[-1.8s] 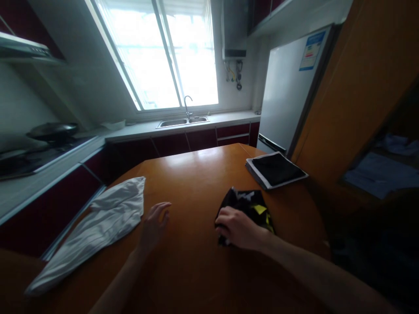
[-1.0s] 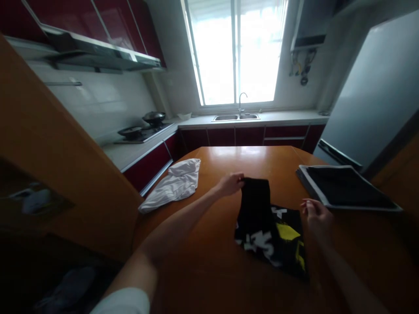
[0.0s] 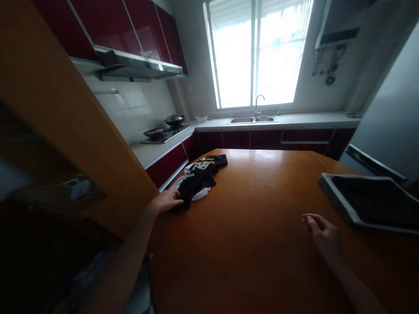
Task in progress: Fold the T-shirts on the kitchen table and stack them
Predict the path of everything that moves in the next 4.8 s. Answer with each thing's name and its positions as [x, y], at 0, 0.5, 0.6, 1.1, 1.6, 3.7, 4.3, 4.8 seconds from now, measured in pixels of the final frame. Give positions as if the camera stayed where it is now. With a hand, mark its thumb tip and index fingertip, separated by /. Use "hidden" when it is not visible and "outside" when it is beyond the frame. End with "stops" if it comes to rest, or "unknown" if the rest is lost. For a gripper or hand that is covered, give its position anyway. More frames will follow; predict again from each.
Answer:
plain black T-shirt: [375, 201] [385, 194] [384, 194] [267, 228] [266, 233] hidden [203, 171] [203, 171]
white T-shirt: hidden hidden hidden [374, 200] [374, 200] [384, 195] [323, 231] [303, 242]
left hand: [183, 201]/[180, 198] [229, 198]/[231, 196] [242, 203]/[244, 203] [237, 201]/[241, 199] [244, 216]/[245, 217] unknown
right hand: [308, 217]/[304, 216] [372, 208]/[370, 204] [374, 208]/[370, 210] [271, 254]/[266, 250] [295, 220]/[290, 219] [361, 213]/[360, 212] [278, 249]/[275, 250] [354, 210]/[351, 205]

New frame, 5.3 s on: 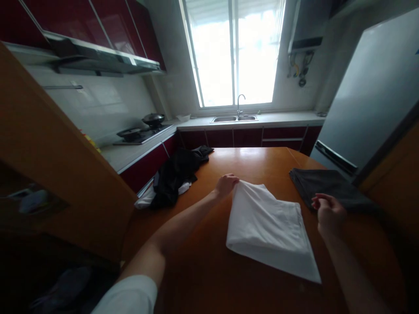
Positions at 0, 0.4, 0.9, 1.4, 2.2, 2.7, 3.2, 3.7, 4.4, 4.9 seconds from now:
white T-shirt: [268, 229] [269, 228] [226, 176] [187, 112] [183, 161] [184, 163] [186, 166] [190, 167] stops
grey T-shirt with black lettering: [329, 189] [329, 189] [329, 189] [329, 189] [329, 189] [329, 189] [327, 185] [301, 212] [276, 235] [229, 176]
left hand: [238, 181]/[240, 184] [234, 179]/[234, 182] [222, 130]/[221, 134] [168, 101]/[169, 101] [176, 137]/[173, 136] unknown
right hand: [318, 199]/[316, 195] [309, 199]/[307, 197] [304, 201]/[301, 198] [296, 203]/[293, 200] [290, 206]/[287, 204] [289, 205]/[284, 204] [301, 198]/[301, 193] [268, 217]/[264, 218] [309, 194]/[295, 193] [331, 200]/[328, 197]

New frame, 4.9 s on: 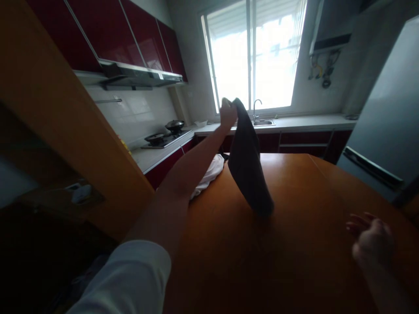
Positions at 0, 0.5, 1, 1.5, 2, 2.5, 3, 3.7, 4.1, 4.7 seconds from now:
grey T-shirt with black lettering: [243, 181] [205, 131] [203, 171] stops
right hand: [367, 218]/[362, 215] [336, 217]/[339, 213] [316, 219]/[318, 215] [294, 216]/[292, 212] [265, 200]/[267, 189] stops

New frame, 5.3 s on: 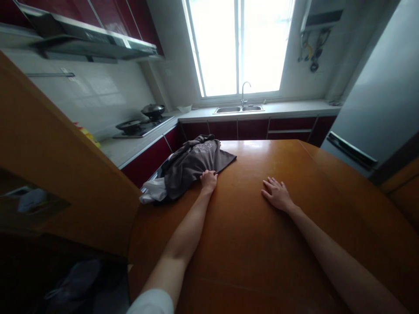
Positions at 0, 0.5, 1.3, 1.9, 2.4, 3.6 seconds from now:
grey T-shirt with black lettering: [194, 163] [195, 163] [202, 172] [206, 169] [227, 167] [231, 169]
left hand: [217, 174]/[216, 173] [219, 170]/[220, 169] [174, 173]/[173, 172] [175, 167]/[178, 162] [248, 184]/[254, 185] [213, 165]/[215, 159]

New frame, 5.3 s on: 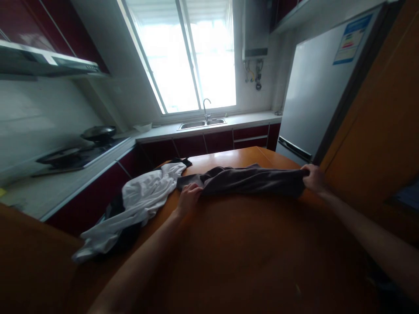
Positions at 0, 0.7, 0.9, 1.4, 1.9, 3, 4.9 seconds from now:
grey T-shirt with black lettering: [249, 181] [243, 187] [237, 188] [241, 203] [231, 213] [236, 215] [253, 246]
left hand: [201, 192]/[204, 192] [210, 183]/[213, 179] [205, 185]/[208, 179] [187, 219]/[191, 219] [166, 293]/[174, 282] [187, 197]/[187, 195] [208, 191]/[202, 189]
right hand: [304, 176]/[298, 174] [277, 187]/[280, 189] [267, 189]/[266, 187] [293, 238]/[287, 240] [286, 231]/[284, 234] [304, 214]/[304, 203] [291, 183]/[291, 185]

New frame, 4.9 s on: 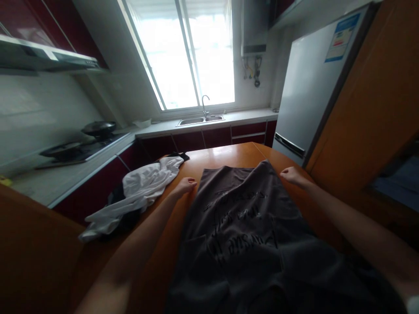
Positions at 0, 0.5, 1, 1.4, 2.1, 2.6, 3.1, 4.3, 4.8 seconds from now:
grey T-shirt with black lettering: [242, 231] [239, 224] [236, 217] [233, 208] [232, 202] [232, 202] [232, 202] [230, 201] [230, 199]
left hand: [202, 181]/[197, 180] [201, 166]/[200, 168] [192, 165]/[191, 166] [189, 160]/[187, 161] [208, 166]/[203, 162] [207, 163]/[202, 159] [205, 192]/[207, 189] unknown

